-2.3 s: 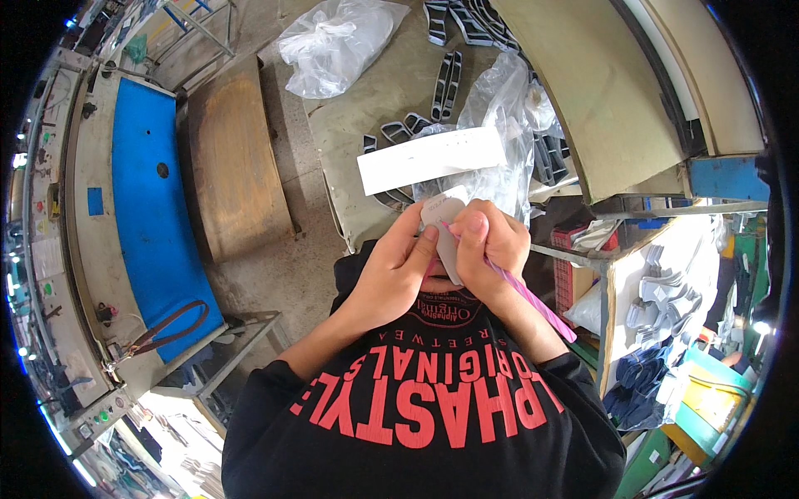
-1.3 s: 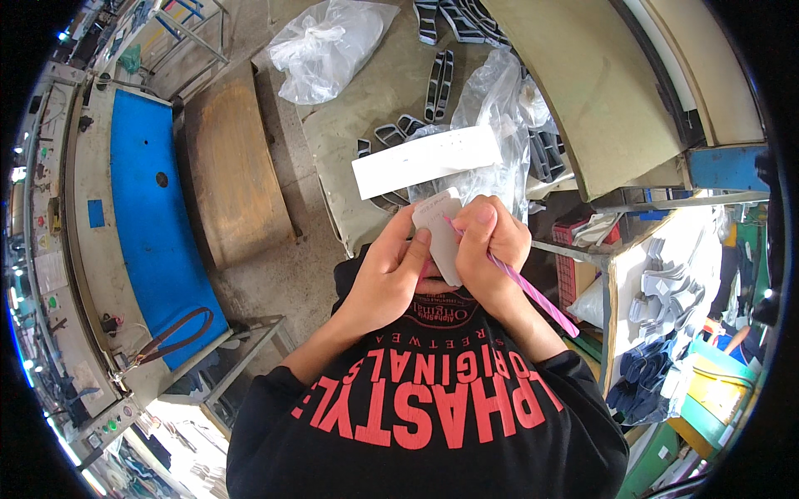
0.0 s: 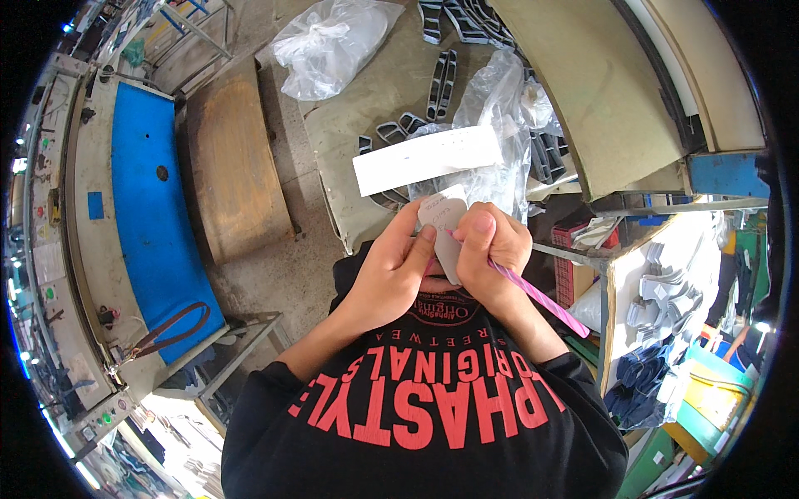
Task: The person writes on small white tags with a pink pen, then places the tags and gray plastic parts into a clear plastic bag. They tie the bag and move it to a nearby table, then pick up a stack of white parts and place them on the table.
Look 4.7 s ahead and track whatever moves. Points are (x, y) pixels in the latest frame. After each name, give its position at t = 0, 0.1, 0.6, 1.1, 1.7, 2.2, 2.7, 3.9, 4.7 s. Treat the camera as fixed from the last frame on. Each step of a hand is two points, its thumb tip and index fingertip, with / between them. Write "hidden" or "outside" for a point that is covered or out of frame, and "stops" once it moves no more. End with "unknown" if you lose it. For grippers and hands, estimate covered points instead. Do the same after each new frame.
pink pen: (521, 283) (520, 284) (523, 284) (517, 283) (514, 288) (515, 284) (514, 287) (505, 292) (507, 293)
left hand: (431, 229)/(442, 199) (432, 228)/(443, 199) (435, 229)/(446, 203) (431, 230)/(444, 205) (429, 223)/(440, 200) (426, 222)/(437, 202) (425, 225)/(437, 203) (410, 223)/(423, 206) (419, 223)/(441, 224)
right hand: (472, 211)/(464, 232) (474, 211)/(465, 230) (480, 206)/(471, 229) (482, 203)/(470, 227) (470, 214)/(462, 235) (469, 213)/(463, 238) (469, 212)/(467, 237) (462, 229)/(456, 249) (462, 231)/(462, 249)

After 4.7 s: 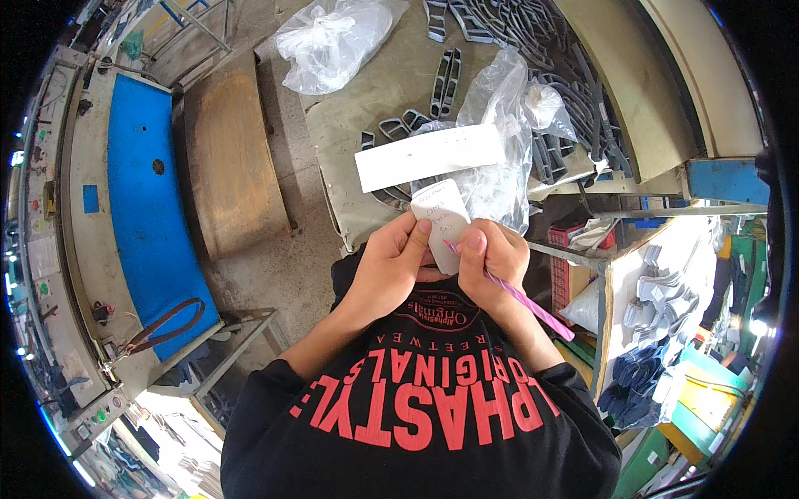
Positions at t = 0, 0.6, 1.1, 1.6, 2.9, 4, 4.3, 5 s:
pink pen: (513, 292) (521, 287) (521, 288) (524, 289) (523, 296) (520, 292) (529, 286) (523, 293)
left hand: (426, 220)/(447, 221) (430, 217)/(450, 217) (430, 215)/(450, 214) (429, 216)/(450, 215) (433, 218)/(451, 218) (438, 228)/(449, 215) stops
right hand: (470, 229)/(468, 247) (482, 224)/(475, 242) (487, 223)/(478, 240) (488, 223)/(480, 243) (482, 232)/(484, 251) (482, 230)/(481, 243) (493, 224)/(484, 245) (477, 229)/(483, 250)

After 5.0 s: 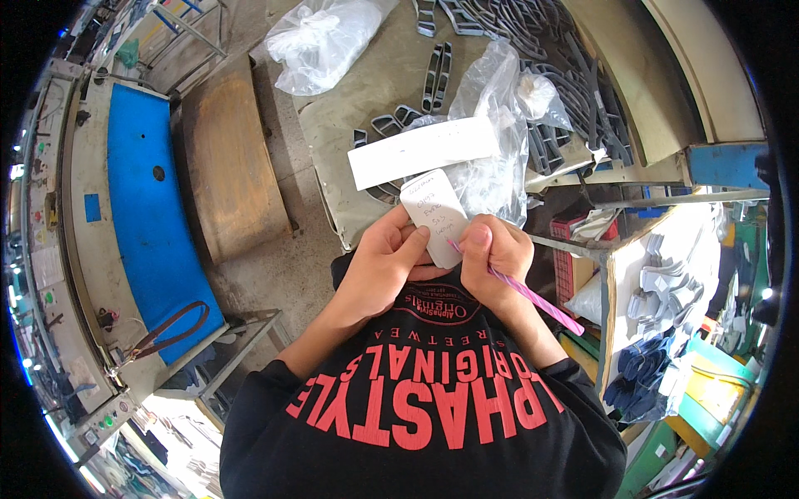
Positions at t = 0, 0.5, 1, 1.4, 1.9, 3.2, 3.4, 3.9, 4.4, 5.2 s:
small stack of white tags: (436, 216) (435, 215) (425, 216) (422, 216) (422, 214) (429, 205) (426, 204) stops
pink pen: (517, 287) (521, 286) (516, 285) (510, 286) (508, 286) (516, 269) (519, 265) (505, 276) (508, 283) (514, 282)
left hand: (425, 226)/(441, 210) (425, 225)/(440, 209) (414, 227)/(426, 212) (413, 225)/(424, 210) (413, 226)/(424, 211) (428, 220)/(437, 204) (425, 221)/(433, 200) (423, 222)/(429, 196) stops
right hand: (467, 222)/(475, 243) (470, 223)/(472, 244) (476, 226)/(469, 248) (463, 226)/(460, 249) (453, 230)/(460, 246) (472, 208)/(469, 229) (472, 208)/(467, 233) (454, 220)/(460, 235) (455, 221)/(463, 236) (467, 218)/(469, 232)

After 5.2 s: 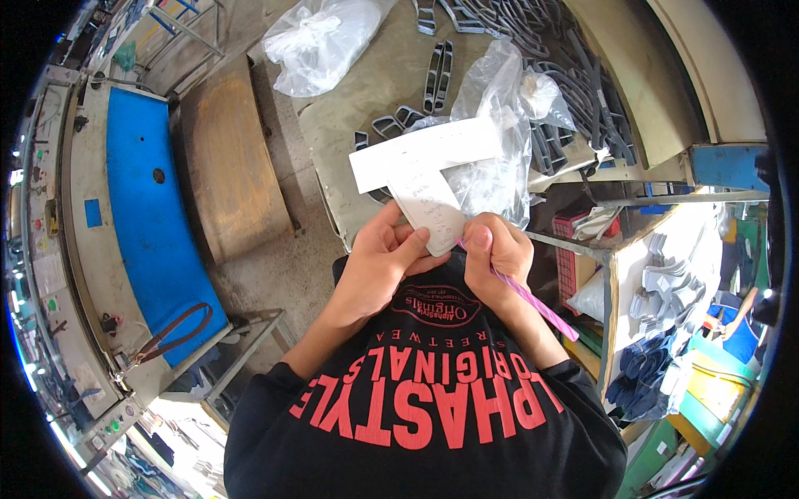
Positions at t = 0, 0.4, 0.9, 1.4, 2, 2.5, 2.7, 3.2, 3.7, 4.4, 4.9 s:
small stack of white tags: (426, 208) (429, 209) (429, 209) (420, 196) (418, 199) (424, 200) (424, 201) (393, 192) (400, 200) (418, 197) (457, 192)
pink pen: (518, 289) (522, 289) (526, 287) (497, 275) (482, 268) (479, 259) (471, 267) (465, 264) (446, 207) (435, 208) (461, 201)
left hand: (425, 228)/(431, 200) (426, 228)/(432, 200) (424, 229)/(425, 196) (404, 205)/(419, 181) (396, 202)/(421, 182) (402, 208)/(430, 186) (402, 211)/(434, 189) (380, 201)/(388, 185) (395, 204)/(395, 191) (412, 205)/(413, 194) (443, 204)/(445, 192)
right hand: (471, 226)/(473, 240) (474, 225)/(475, 239) (475, 221)/(474, 237) (440, 252)/(457, 245) (460, 233)/(429, 230) (467, 221)/(428, 246) (458, 229)/(419, 260) (438, 235)/(405, 238) (432, 225)/(440, 188) (424, 224)/(442, 189) (455, 216)/(475, 185)

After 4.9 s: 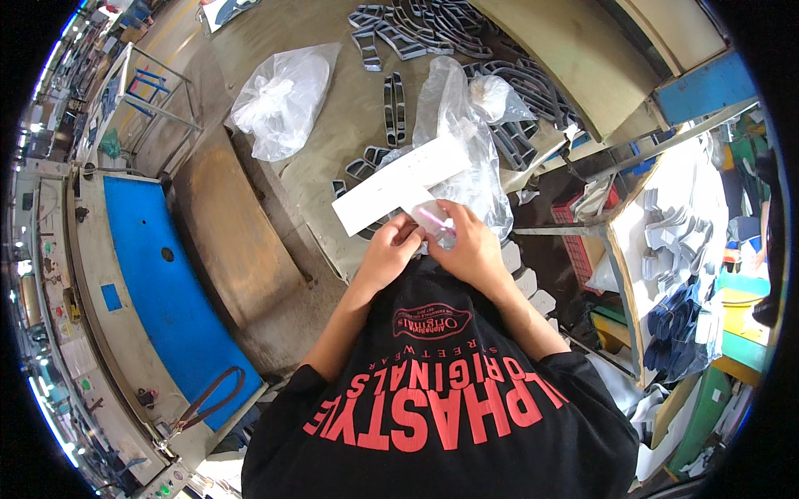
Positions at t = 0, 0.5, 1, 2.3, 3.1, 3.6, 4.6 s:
small stack of white tags: (427, 215) (501, 171) hidden hidden (479, 151) stops
pink pen: (437, 221) (511, 186) (485, 185) (545, 185) (543, 193) (536, 196) (410, 192)
long white paper strip: (401, 183) (402, 180) (369, 166) (336, 182) (306, 161) (314, 156) (314, 156)
clear plastic bag: (461, 150) (461, 150) (443, 185) (487, 205) (406, 260) (273, 270) (364, 184)
left hand: (422, 228)/(423, 216) (399, 210)/(395, 201) (356, 219)/(343, 191) (403, 208)/(413, 180) (328, 136)/(331, 120) (360, 218)/(367, 206) (343, 181)/(352, 146)
right hand: (435, 236)/(447, 202) (503, 190)/(515, 179) (464, 190)/(485, 166) (530, 197)/(539, 167) (527, 213)/(512, 207) (511, 209)/(497, 188) (433, 199)/(416, 178)

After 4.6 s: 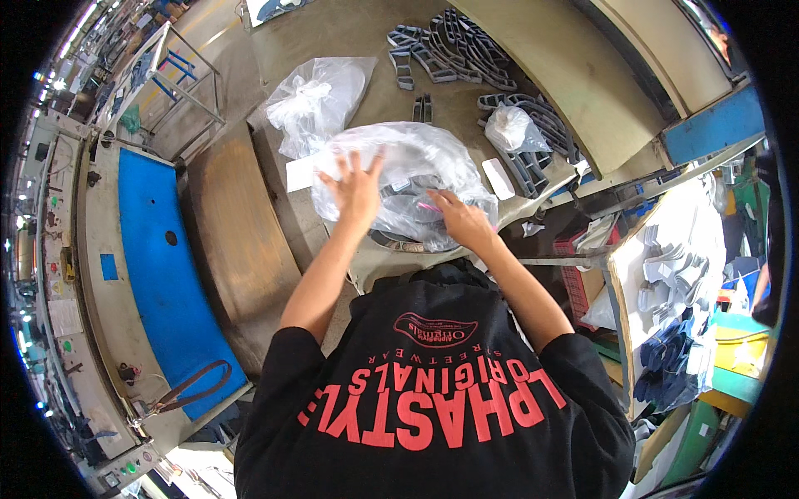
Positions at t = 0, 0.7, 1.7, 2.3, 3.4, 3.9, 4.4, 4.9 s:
pink pen: (428, 206) (455, 208) hidden (432, 224) hidden (715, 361) (671, 272) (695, 274)
clear plastic bag: (402, 181) (422, 218) (414, 206) (423, 200) (410, 194) (420, 190) (438, 189) (438, 189)
bundle of light gray cut pieces: hidden hidden hidden hidden (699, 277) (707, 288) (653, 210) (379, 65)
left hand: (367, 187)/(379, 155) (380, 226)/(382, 203) (351, 240)/(350, 220) (410, 214)/(400, 170) (430, 207)/(429, 191) (446, 210)/(442, 207) (549, 253)/(551, 210) (361, 78)/(354, 79)
right hand: (449, 215)/(435, 194) (459, 211)/(455, 204) (472, 200)/(463, 196) (460, 238)/(449, 225) (685, 291)/(690, 300) (716, 337)/(721, 330) (634, 264)/(648, 199) (689, 256)/(700, 269)

